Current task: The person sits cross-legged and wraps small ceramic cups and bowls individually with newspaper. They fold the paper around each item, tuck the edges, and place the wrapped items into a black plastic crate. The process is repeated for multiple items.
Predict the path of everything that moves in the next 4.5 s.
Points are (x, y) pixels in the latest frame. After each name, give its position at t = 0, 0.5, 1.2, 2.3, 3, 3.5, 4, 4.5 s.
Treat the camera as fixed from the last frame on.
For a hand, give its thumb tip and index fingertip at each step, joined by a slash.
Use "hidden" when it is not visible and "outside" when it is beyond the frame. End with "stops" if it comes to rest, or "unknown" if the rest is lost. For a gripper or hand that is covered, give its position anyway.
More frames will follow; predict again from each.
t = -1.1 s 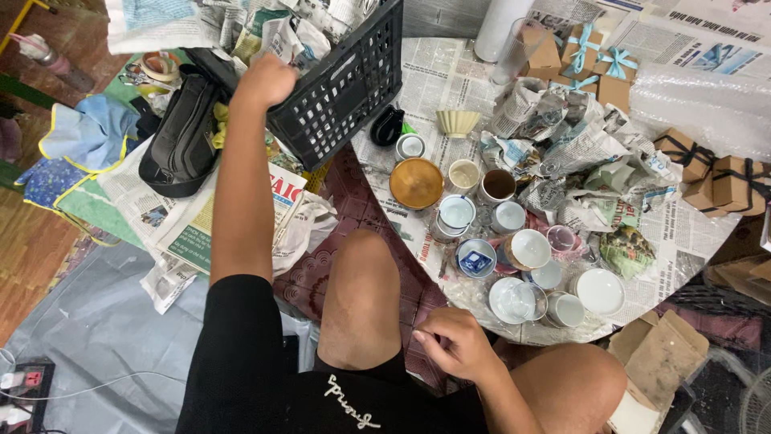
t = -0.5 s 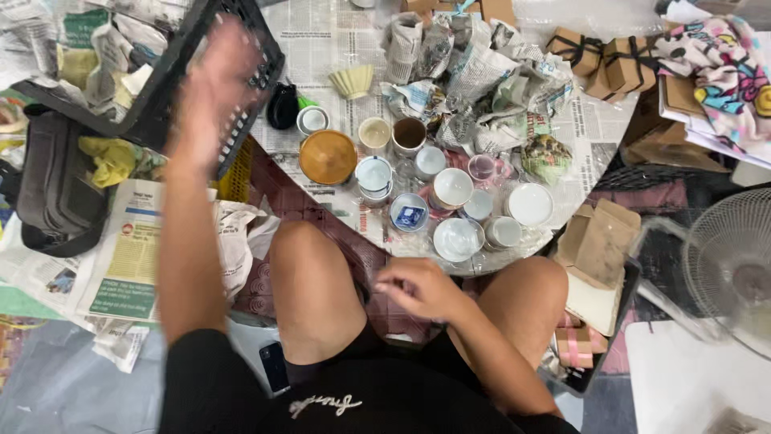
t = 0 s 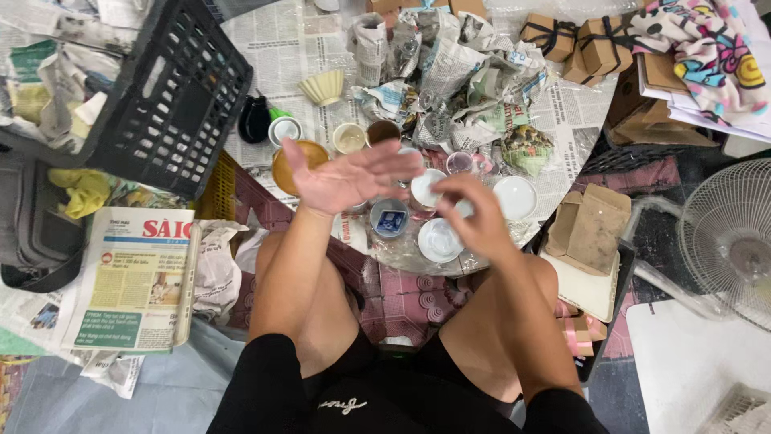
crumpled newspaper sheet with blue lettering: (473, 128) (473, 128) (479, 123) (434, 146) (399, 155) (411, 182) (416, 204) (365, 185)
small grey-green ceramic dish: hidden hidden hidden hidden (416, 158) (441, 202) (496, 200) (507, 179)
left hand: (281, 139)/(396, 144) (412, 204)/(418, 204) (413, 201)/(421, 186) (403, 173)/(402, 141) (374, 161)/(388, 150) (397, 168)/(420, 172) (384, 155)/(397, 158) (335, 130)/(360, 135)
right hand: (440, 203)/(436, 188) (477, 134)/(488, 115) (465, 148)/(482, 116) (448, 174)/(448, 135) (434, 180)/(422, 166) (467, 228)/(472, 216) (496, 210)/(508, 195) (495, 179)/(512, 172)

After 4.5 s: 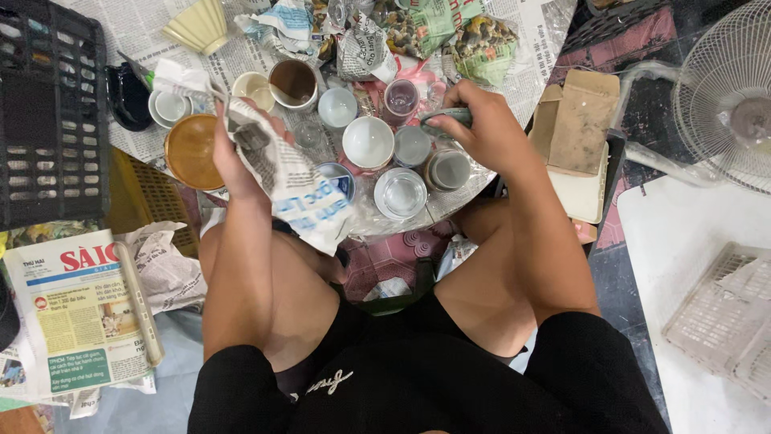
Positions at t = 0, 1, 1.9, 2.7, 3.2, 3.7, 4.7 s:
crumpled newspaper sheet with blue lettering: (279, 166) (263, 168) (284, 155) (331, 144) (360, 143) (357, 141) (349, 160)
small grey-green ceramic dish: (446, 118) (367, 141) (370, 144) hidden hidden hidden hidden
left hand: (214, 108)/(250, 105) (216, 107)/(255, 107) (241, 110)/(268, 112) (319, 152)/(295, 115) (342, 172)/(322, 163) (324, 147)/(321, 144) (293, 176)/(315, 169)
right hand: (431, 122)/(449, 107) (365, 180)/(374, 169) (374, 170)/(375, 134) (383, 145)/(373, 122) (423, 131)/(412, 112) (406, 122)/(412, 96) (413, 138)/(399, 146)

